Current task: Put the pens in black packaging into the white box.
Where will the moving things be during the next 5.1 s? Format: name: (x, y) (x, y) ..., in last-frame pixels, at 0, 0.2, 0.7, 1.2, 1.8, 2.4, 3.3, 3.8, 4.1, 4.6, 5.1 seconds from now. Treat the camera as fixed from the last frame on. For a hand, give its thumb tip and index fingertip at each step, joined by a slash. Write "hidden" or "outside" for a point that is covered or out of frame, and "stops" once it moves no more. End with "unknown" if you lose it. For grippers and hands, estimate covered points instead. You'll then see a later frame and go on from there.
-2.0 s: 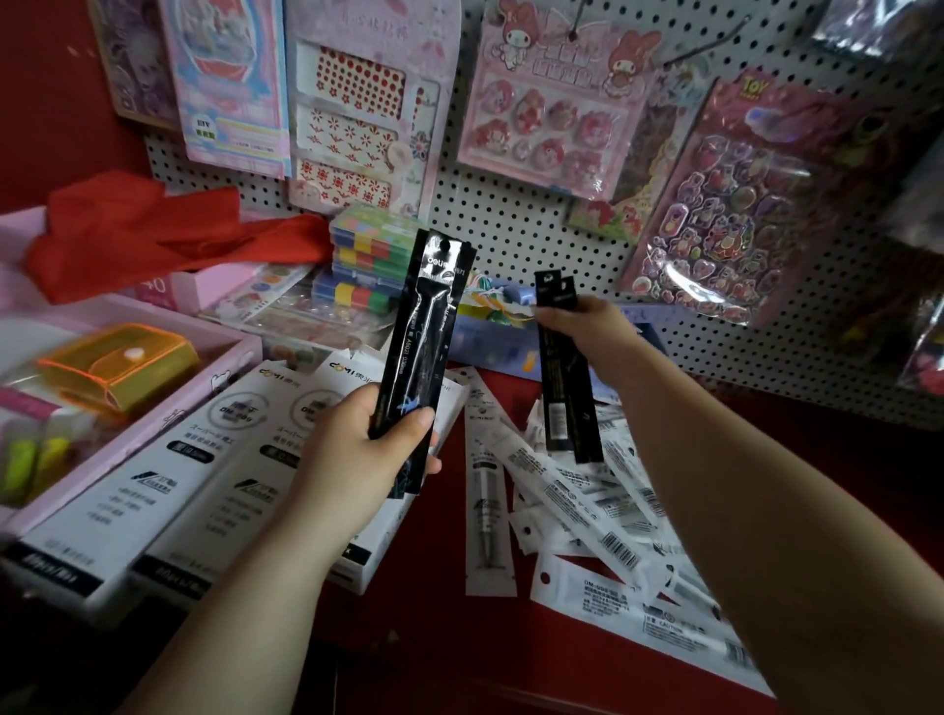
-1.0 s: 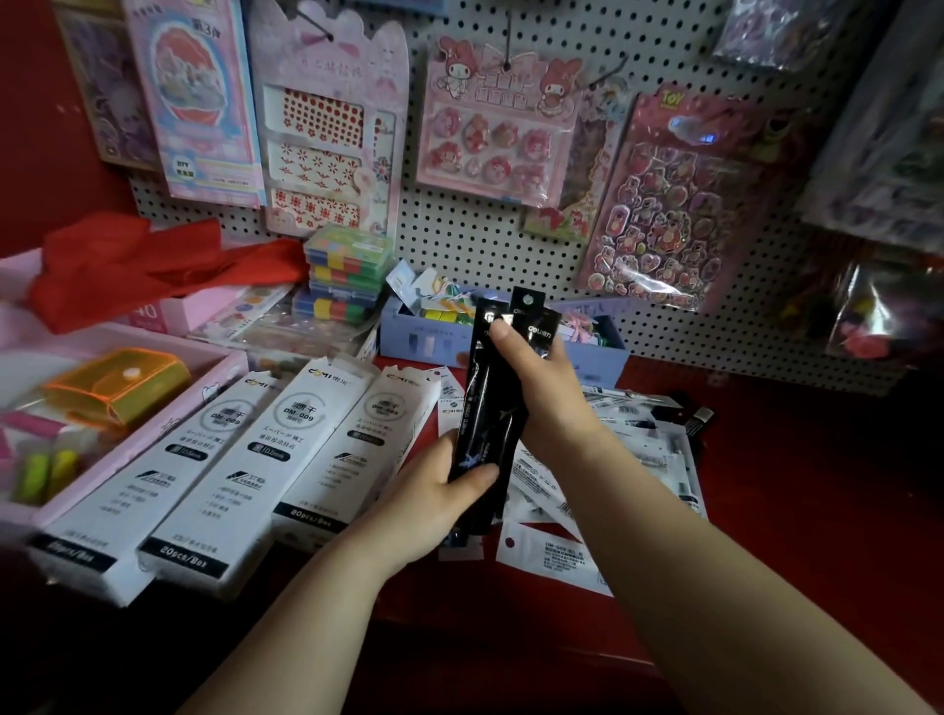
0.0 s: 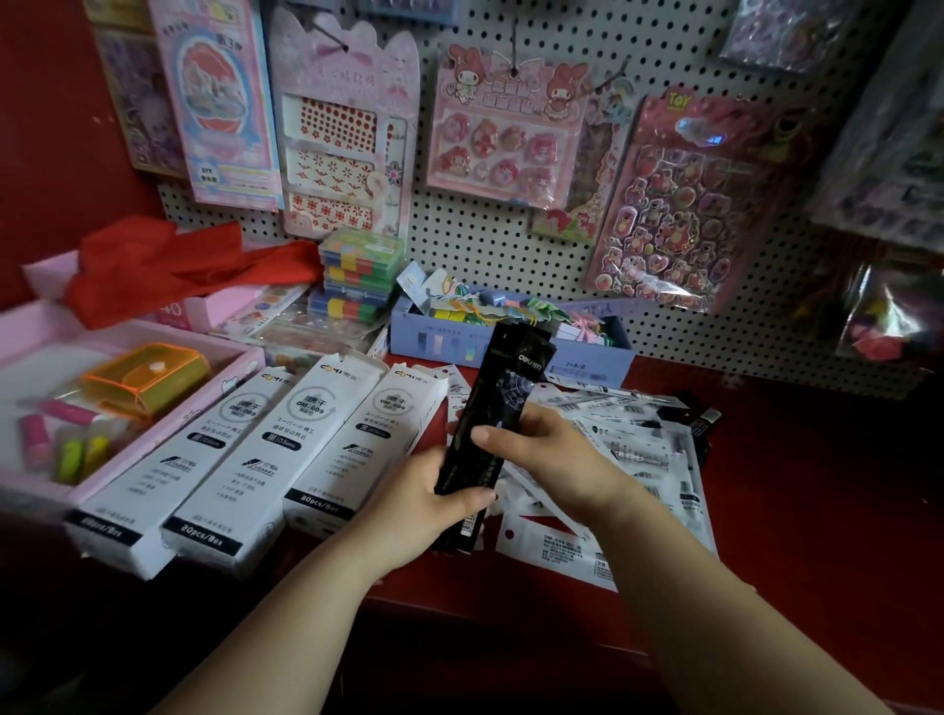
bunch of pens in black packaging: (491, 435) (475, 432) (528, 415) (557, 408) (670, 313) (675, 310) (678, 330) (638, 329) (599, 335) (580, 372) hidden
long white pen box: (369, 447) (369, 447) (369, 447) (397, 426) (432, 440) (447, 437) (459, 433) (468, 437) (463, 429) (460, 432) (372, 440)
left hand: (510, 493)/(500, 462) (481, 480)/(480, 466) (402, 464)/(337, 396) (396, 450)/(366, 368) (401, 502)/(402, 402) (421, 502)/(416, 407) (454, 488)/(435, 411) (474, 494)/(450, 419) (464, 490)/(444, 417) (449, 489)/(424, 408) (398, 462)/(358, 394)
right hand: (467, 432)/(458, 430) (450, 418)/(444, 419) (507, 396)/(502, 399) (542, 388)/(539, 391) (665, 288)/(666, 292) (667, 287)/(670, 293) (677, 309)/(679, 316) (582, 334)/(588, 331) (582, 338)/(585, 319) (582, 338)/(547, 348) (512, 501)/(508, 464)

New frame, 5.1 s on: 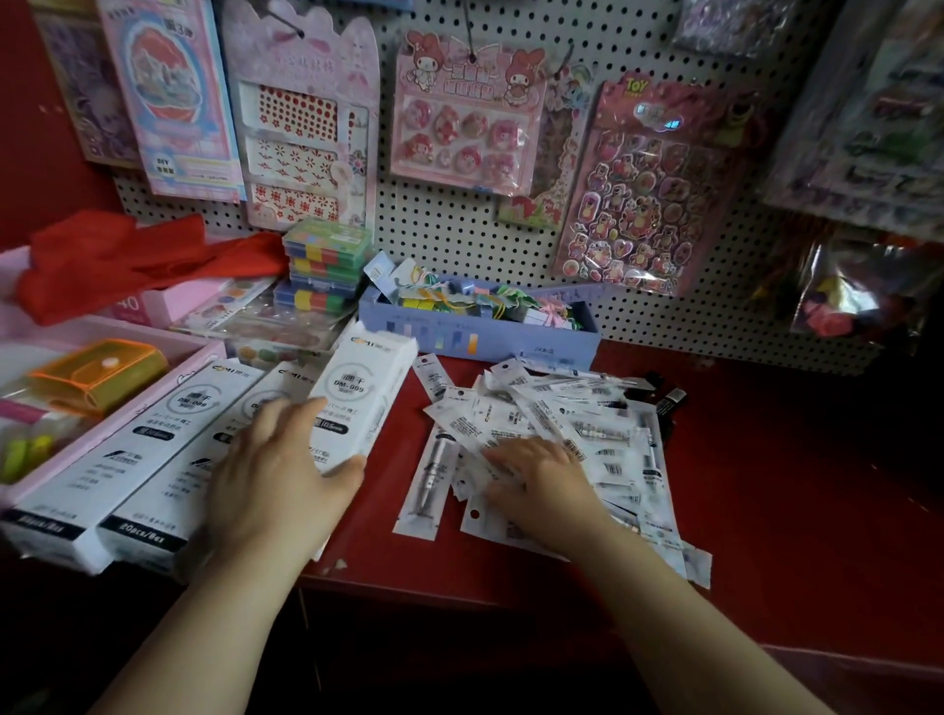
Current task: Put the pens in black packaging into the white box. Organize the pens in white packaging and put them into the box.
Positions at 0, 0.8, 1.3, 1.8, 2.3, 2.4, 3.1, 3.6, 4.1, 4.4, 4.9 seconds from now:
long white pen box: (336, 427) (326, 447) stops
bunch of pens in white packaging: (432, 472) (432, 472) (426, 431) (447, 432) (437, 420) (434, 414) (407, 474) (403, 460) (464, 399) (432, 393) (418, 326)
left hand: (360, 446)/(318, 381) (483, 437)/(432, 403) (441, 399)/(428, 392) (474, 410)/(432, 371) (454, 406)/(423, 373) (449, 397)/(438, 377) (427, 446)/(430, 423) (428, 432)/(419, 407) (448, 363)/(422, 342) (454, 359)/(438, 340) (452, 341)/(436, 304)
right hand: (475, 481)/(475, 446) (570, 427)/(574, 385) (575, 434)/(602, 446) (609, 446)/(645, 463) (582, 475)/(581, 447) (579, 472)/(580, 438) (568, 477)/(569, 418) (586, 427)/(584, 414) (482, 424)/(478, 418) (411, 438)/(423, 408) (395, 420)/(403, 416)

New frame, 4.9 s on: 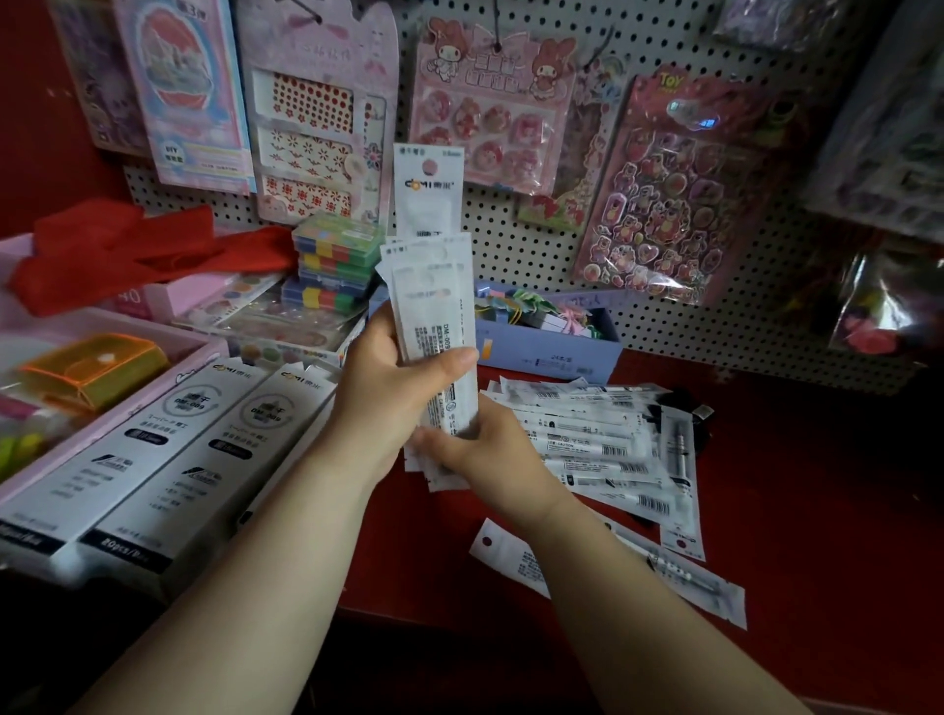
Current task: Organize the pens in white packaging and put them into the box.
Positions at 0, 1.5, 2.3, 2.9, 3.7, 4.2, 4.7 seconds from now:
long white pen box: (211, 469) (245, 451) (447, 367) (514, 430) (513, 437) (533, 441) (544, 443)
bunch of pens in white packaging: (435, 332) (482, 404) (698, 368) (714, 402) (697, 414) (710, 428) (709, 422)
left hand: (470, 349)/(455, 308) (303, 422)/(273, 359) (425, 416)/(465, 293) (515, 457)/(555, 373) (501, 462)/(547, 369) (522, 469)/(558, 369) (536, 471)/(569, 372)
right hand: (405, 431)/(414, 428) (444, 435)/(478, 466) (644, 382)/(640, 372) (649, 394)/(652, 389) (652, 403)/(650, 397) (653, 406)/(646, 407) (642, 405)/(642, 404)

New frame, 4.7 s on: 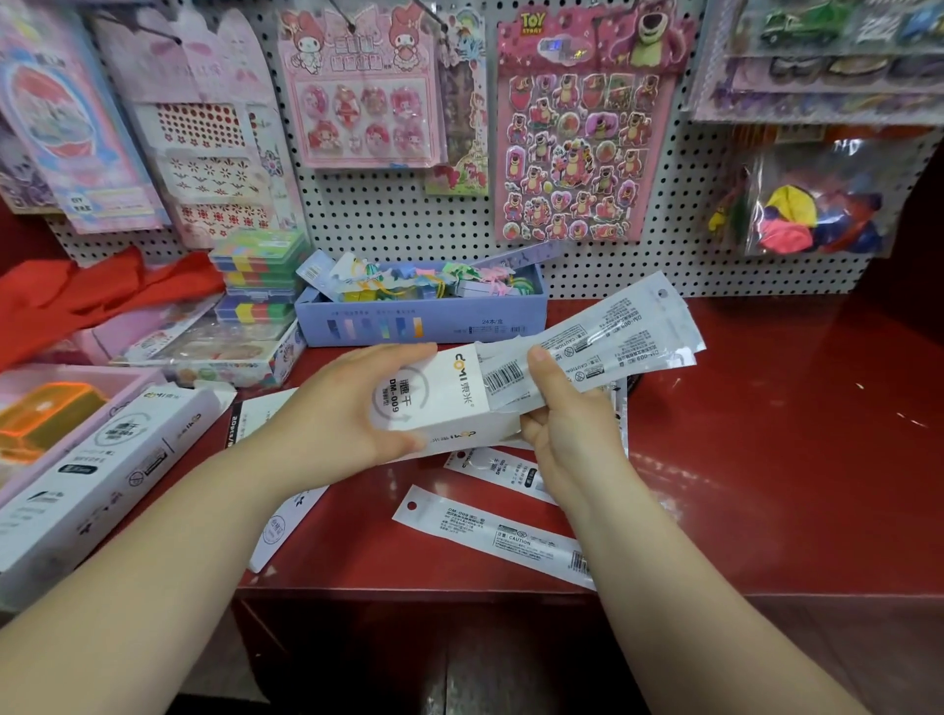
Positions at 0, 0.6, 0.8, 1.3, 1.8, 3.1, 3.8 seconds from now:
long white pen box: (413, 401) (421, 403) (425, 408) (419, 402) (409, 385) (406, 376) (405, 384)
bunch of pens in white packaging: (587, 351) (597, 341) (588, 344) (581, 349) (580, 340) (572, 337) (554, 342)
left hand: (429, 430)/(445, 330) (452, 450)/(458, 340) (459, 457)/(460, 350) (444, 445)/(450, 347) (451, 436)/(443, 335) (438, 417)/(434, 322) (430, 423)/(432, 327)
right hand: (524, 347)/(522, 346) (498, 357)/(503, 357) (480, 370)/(485, 362) (471, 387)/(474, 387) (510, 351)/(497, 360) (538, 339)/(535, 351) (557, 334)/(565, 344)

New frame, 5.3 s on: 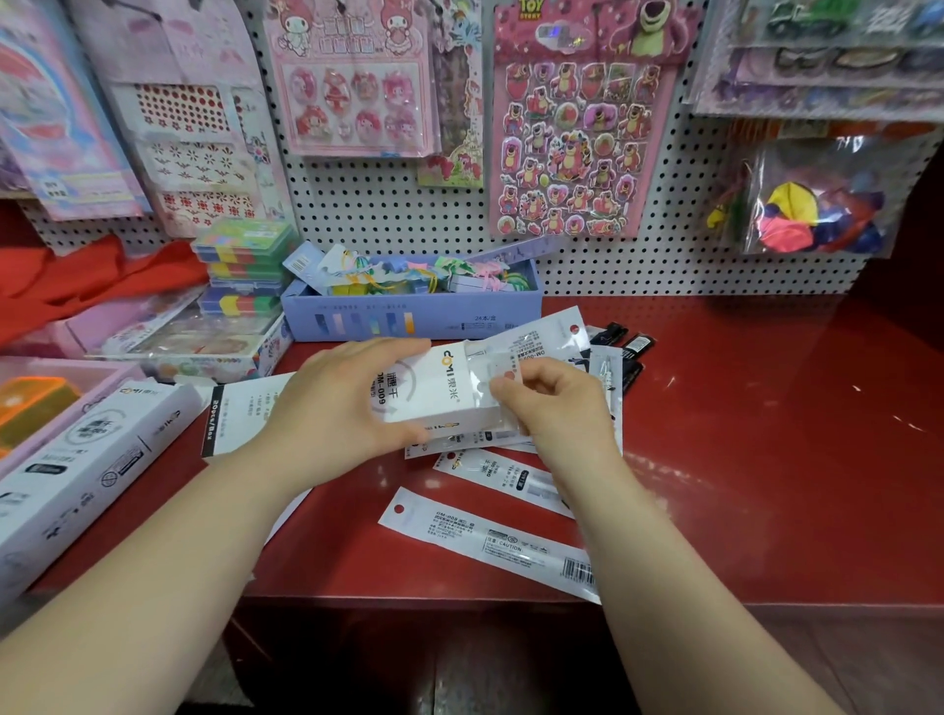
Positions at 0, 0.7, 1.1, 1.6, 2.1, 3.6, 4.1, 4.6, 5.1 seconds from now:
long white pen box: (406, 392) (403, 399) (407, 400) (408, 399) (413, 400) (339, 404) (287, 424) (277, 420) (269, 422)
bunch of pens in white packaging: (524, 351) (517, 370) (499, 388) (498, 391) (500, 391) (343, 269) (308, 277) (292, 278) (315, 291)
left hand: (426, 428)/(432, 334) (438, 445)/(437, 342) (436, 450)/(454, 341) (436, 443)/(448, 341) (442, 449)/(452, 341) (412, 383)/(315, 241) (301, 279)/(274, 261) (310, 271)/(267, 255) (334, 295)/(301, 256)
right hand: (485, 377)/(494, 386) (524, 359)/(525, 363) (489, 381)/(476, 380) (491, 381)/(492, 385) (501, 379)/(495, 387) (343, 346)/(351, 256) (324, 335)/(308, 276) (302, 322)/(265, 245) (317, 310)/(289, 282)

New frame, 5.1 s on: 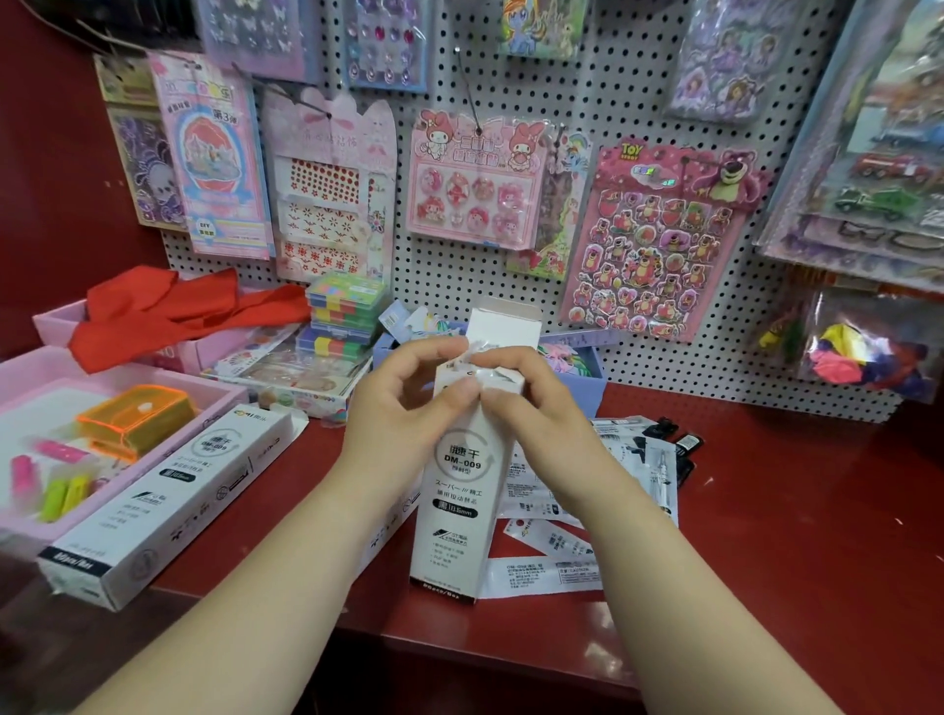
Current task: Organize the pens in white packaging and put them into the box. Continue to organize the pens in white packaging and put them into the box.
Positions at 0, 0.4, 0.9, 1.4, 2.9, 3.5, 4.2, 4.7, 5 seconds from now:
long white pen box: (386, 528) (386, 528) (386, 528) (386, 528) (363, 495) (378, 489) (357, 494) stops
long white pen box: (462, 484) (464, 482) (463, 482) (461, 487) (286, 483) (272, 486) stops
bunch of pens in white packaging: (619, 464) (619, 464) (619, 464) (619, 464) (619, 464) (619, 464) (536, 460) (540, 429) (594, 371)
single pen in white packaging: (543, 575) (543, 575) (543, 575) (543, 575) (543, 575) (543, 575) (562, 545) (566, 555) (569, 559)
left hand: (486, 379)/(475, 348) (492, 401)/(496, 369) (487, 397)/(481, 361) (487, 403)/(478, 358) (291, 451)/(294, 426) (388, 449)/(394, 431) (512, 530)/(498, 532) (553, 516)/(494, 479) (562, 515)/(515, 469)
right hand: (481, 392)/(464, 367) (537, 294)/(533, 273) (476, 364)/(468, 342) (479, 368)/(467, 329) (365, 482)/(370, 440) (550, 514)/(551, 429) (542, 488)/(536, 436) (541, 446)/(552, 433) (585, 388)/(592, 372)

